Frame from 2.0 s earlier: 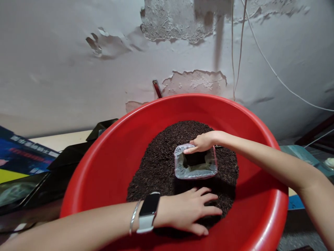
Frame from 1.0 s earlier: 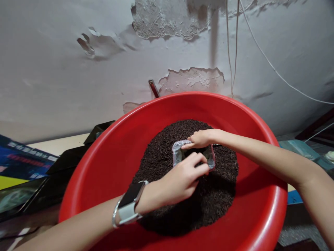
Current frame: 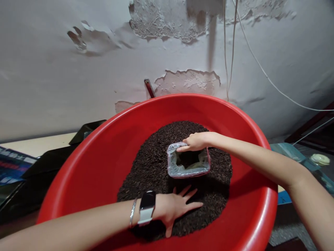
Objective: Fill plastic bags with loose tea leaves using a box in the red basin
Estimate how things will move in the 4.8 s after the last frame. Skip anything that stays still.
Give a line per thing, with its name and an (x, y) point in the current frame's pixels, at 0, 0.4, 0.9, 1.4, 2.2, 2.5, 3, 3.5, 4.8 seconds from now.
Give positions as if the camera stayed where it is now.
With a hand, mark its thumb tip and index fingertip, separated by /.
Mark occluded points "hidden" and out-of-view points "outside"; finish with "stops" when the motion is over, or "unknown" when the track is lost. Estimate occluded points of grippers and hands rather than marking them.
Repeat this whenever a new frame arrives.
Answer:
red box lined with a plastic bag: (188, 162) (189, 162) (189, 156) (189, 154) (189, 161) (189, 160) (189, 156) (189, 160) (191, 161)
left hand: (169, 240)/(204, 204) (188, 210)/(199, 211) (191, 184)/(205, 184) (201, 182)/(204, 181) (173, 234)/(192, 189) (177, 216)/(193, 195) (196, 185)/(206, 180) (174, 130)/(172, 130) (188, 154)/(192, 148)
right hand: (176, 153)/(186, 148) (176, 153)/(186, 148) (177, 151)/(186, 148) (178, 150)/(187, 148) (177, 152)/(187, 148) (177, 151)/(187, 148) (178, 150)/(187, 148) (177, 151)/(186, 147) (187, 148)/(185, 147)

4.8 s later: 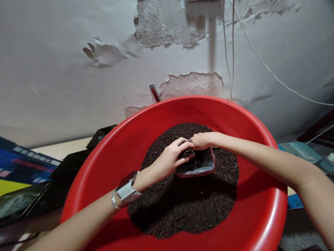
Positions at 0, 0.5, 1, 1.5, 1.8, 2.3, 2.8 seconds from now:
gold rectangular tin lid: hidden (211, 143) (211, 143) (210, 136) (210, 133) (210, 131) (206, 124)
left hand: (192, 154)/(196, 149) (189, 152)/(193, 142) (185, 153)/(190, 147) stops

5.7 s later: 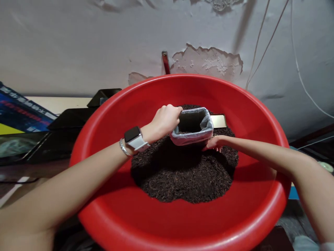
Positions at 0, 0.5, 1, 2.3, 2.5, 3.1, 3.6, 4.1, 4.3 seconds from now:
red box lined with a plastic bag: (192, 127) (187, 112) (177, 100) (200, 128) (206, 128) (230, 130) (198, 133) (220, 129) (218, 133)
left hand: (176, 116)/(180, 116) (167, 100)/(173, 98) (154, 90)/(161, 87) (186, 114)/(191, 115) (193, 113)/(198, 113) (215, 123)/(223, 121) (185, 126)/(191, 126) (204, 125)/(211, 120) (204, 127)/(210, 120)
right hand: (200, 153)/(203, 152) (193, 179)/(198, 170) (164, 130)/(160, 124) (182, 179)/(180, 174) (182, 178)/(180, 173) (181, 178)/(179, 172) (181, 178)/(179, 172) (194, 153)/(197, 149) (224, 125)/(229, 119)

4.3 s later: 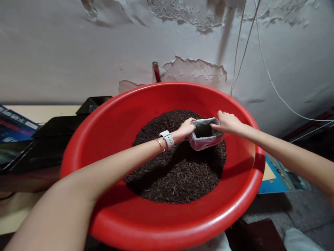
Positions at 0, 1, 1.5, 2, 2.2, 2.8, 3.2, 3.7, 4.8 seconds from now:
red box lined with a plastic bag: (206, 135) (183, 144) (182, 147) (177, 149) (182, 140) (181, 145) (180, 145) (181, 139) (181, 145)
left hand: (193, 129)/(198, 123) (176, 133)/(175, 134) (184, 136)/(171, 139) (177, 136)/(175, 138) (177, 133)/(174, 135) stops
right hand: (211, 127)/(215, 121) (176, 188)/(174, 175) (169, 187)/(175, 179) (176, 143)/(176, 139) (171, 162)/(170, 162) (177, 200)/(173, 185) (175, 192)/(176, 182) (168, 152)/(171, 146) (182, 200)/(176, 189)

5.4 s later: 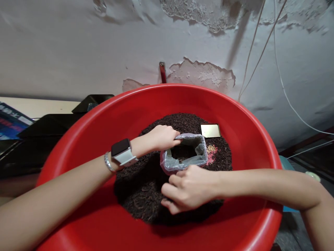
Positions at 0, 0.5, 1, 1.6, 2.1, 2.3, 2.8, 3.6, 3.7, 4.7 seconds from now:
right hand: (161, 203)/(169, 190) (170, 188)/(168, 182) unknown

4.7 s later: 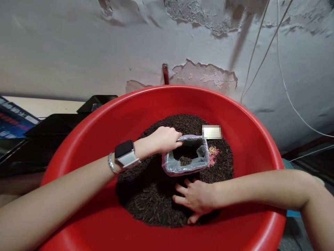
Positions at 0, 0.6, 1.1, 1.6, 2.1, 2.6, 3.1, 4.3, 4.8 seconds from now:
right hand: (188, 227)/(174, 198) (188, 223)/(184, 202) (171, 182)/(172, 174) (183, 228)/(167, 215) (207, 224)/(179, 198) (184, 225)/(177, 206) (171, 170)/(176, 160) unknown

